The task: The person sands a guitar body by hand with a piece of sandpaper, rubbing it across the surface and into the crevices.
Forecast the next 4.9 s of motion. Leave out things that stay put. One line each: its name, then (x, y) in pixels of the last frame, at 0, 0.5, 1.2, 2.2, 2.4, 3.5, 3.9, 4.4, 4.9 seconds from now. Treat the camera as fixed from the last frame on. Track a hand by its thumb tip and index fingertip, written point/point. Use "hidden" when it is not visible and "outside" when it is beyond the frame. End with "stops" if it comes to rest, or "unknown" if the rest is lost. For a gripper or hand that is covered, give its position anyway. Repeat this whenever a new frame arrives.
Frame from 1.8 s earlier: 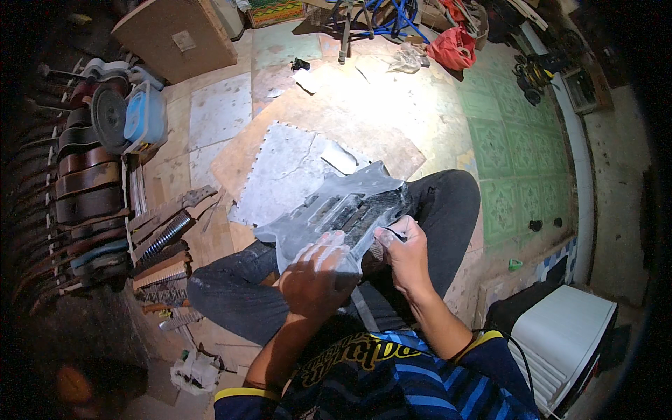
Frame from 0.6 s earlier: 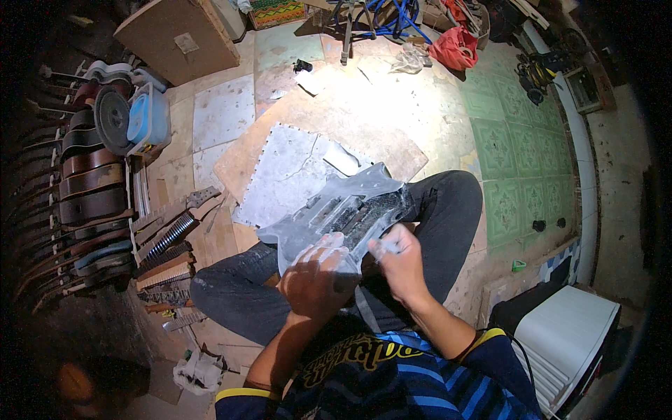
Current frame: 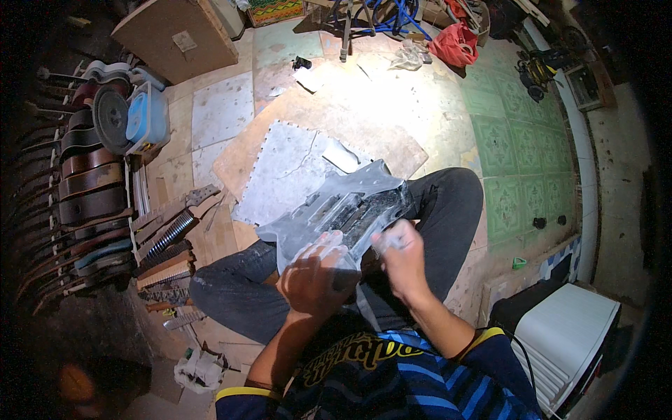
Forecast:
folded piece of sandpaper: (392, 241) (383, 251) (381, 253) (383, 251) (384, 250) (395, 232) (385, 247) stops
right hand: (371, 233)/(384, 243) (365, 237)/(377, 248) (362, 244)/(372, 251) (369, 235)/(381, 244) (365, 243)/(377, 251) (375, 223)/(385, 234) (367, 241)/(379, 249) (364, 242)/(377, 249) (365, 235)/(380, 248)

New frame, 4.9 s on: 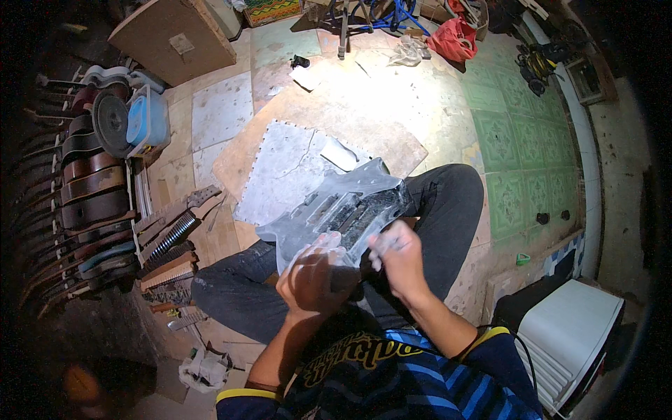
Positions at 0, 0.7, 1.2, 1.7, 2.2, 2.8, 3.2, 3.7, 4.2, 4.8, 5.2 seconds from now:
folded piece of sandpaper: (387, 243) (383, 249) (385, 246) (389, 241) (386, 240) (374, 257) (391, 235) (374, 255) (372, 256) (384, 240) (376, 258)
left hand: (350, 269)/(334, 249) (353, 268)/(334, 251) (352, 267)/(335, 246) (353, 268)/(336, 246) (356, 270)/(332, 253) (364, 270)/(338, 253) (359, 270)/(340, 251) (345, 262)/(335, 244) (346, 263)/(334, 245) (354, 265)/(338, 241) (353, 264)/(336, 243)
right hand: (365, 234)/(381, 247) (366, 241)/(377, 251) (367, 238)/(379, 248) (369, 235)/(380, 245) (365, 234)/(375, 238) (359, 246)/(372, 254) (368, 230)/(381, 236) (356, 250)/(373, 251) (356, 253)/(371, 251) (367, 235)/(383, 239) (357, 251)/(374, 256)

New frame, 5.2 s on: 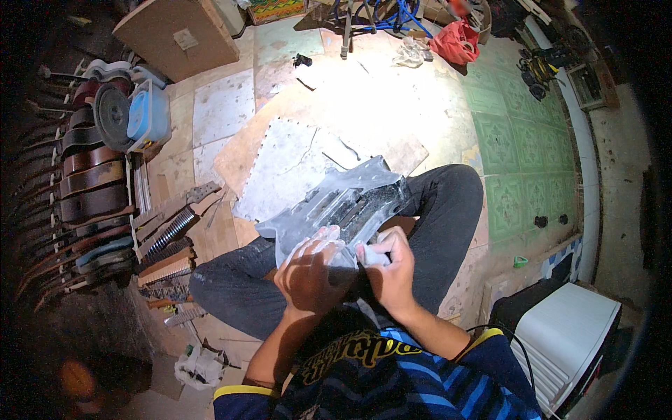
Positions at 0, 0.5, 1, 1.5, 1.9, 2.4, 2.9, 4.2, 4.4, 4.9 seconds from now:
grey guitar body: (335, 210) (335, 207) (337, 205) (337, 202) (337, 203) (321, 183) (308, 168) (307, 162) (317, 178) (332, 197)
folded piece of sandpaper: (375, 255) (375, 248) (381, 232) (359, 273) (365, 250) (352, 187) (329, 167) (348, 190) (348, 212) (339, 243)
left hand: (352, 262)/(336, 240) (352, 263)/(333, 238) (345, 255)/(332, 234) (327, 238)/(310, 217) (331, 236)/(310, 212) (307, 204)/(286, 172) (283, 178)/(270, 146) (288, 169)/(260, 141) (304, 199)/(281, 171) (318, 230)/(298, 204)
right hand: (357, 248)/(373, 254) (356, 241)/(371, 247) (364, 226)/(382, 231) (344, 271)/(338, 229) (352, 247)/(351, 208) (333, 177)/(343, 180) (311, 157)/(326, 159) (347, 188)/(351, 172) (334, 217)/(332, 194) (335, 264)/(323, 224)

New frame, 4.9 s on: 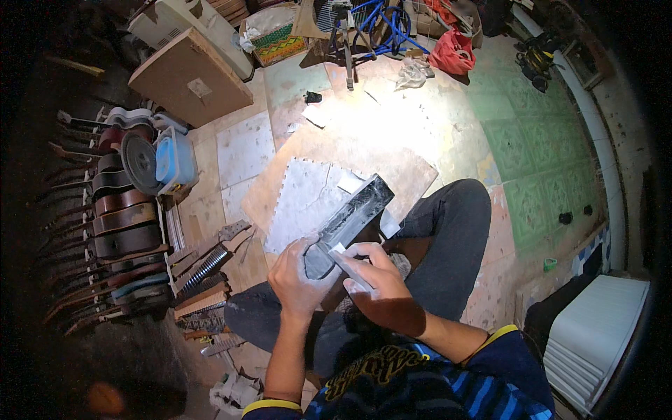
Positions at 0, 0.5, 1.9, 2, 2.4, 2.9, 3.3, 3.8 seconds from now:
folded piece of sandpaper: (351, 268) (352, 267) (349, 272) (345, 269) (355, 275) (360, 282) (347, 267) (340, 270)
left hand: (333, 257)/(312, 236) (341, 263)/(318, 244) (341, 264)/(311, 250) (342, 264)/(312, 249) (342, 266)/(313, 250) (339, 265)/(313, 249) (345, 268)/(317, 250) (349, 276)/(312, 250)
right hand: (349, 286)/(335, 252) (352, 286)/(347, 253) (351, 286)/(349, 252) (348, 285)/(349, 250) (355, 288)/(354, 254) (359, 294)/(357, 258) (349, 290)/(347, 251) (355, 296)/(344, 286)

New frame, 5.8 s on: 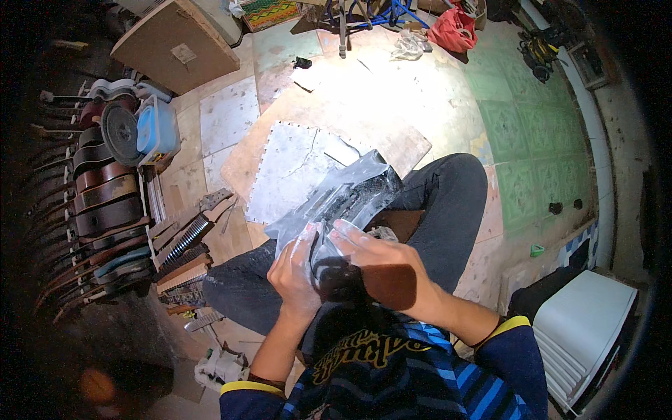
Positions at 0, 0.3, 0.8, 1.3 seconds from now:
folded piece of sandpaper: (338, 241) (364, 217) (367, 209) (359, 207)
left hand: (326, 249)/(306, 226) (328, 257)/(317, 230) (328, 259)/(321, 230) (326, 254)/(309, 221)
right hand: (372, 254)/(342, 229) (390, 237)/(358, 213) (389, 232)/(356, 214) (376, 243)/(346, 215)

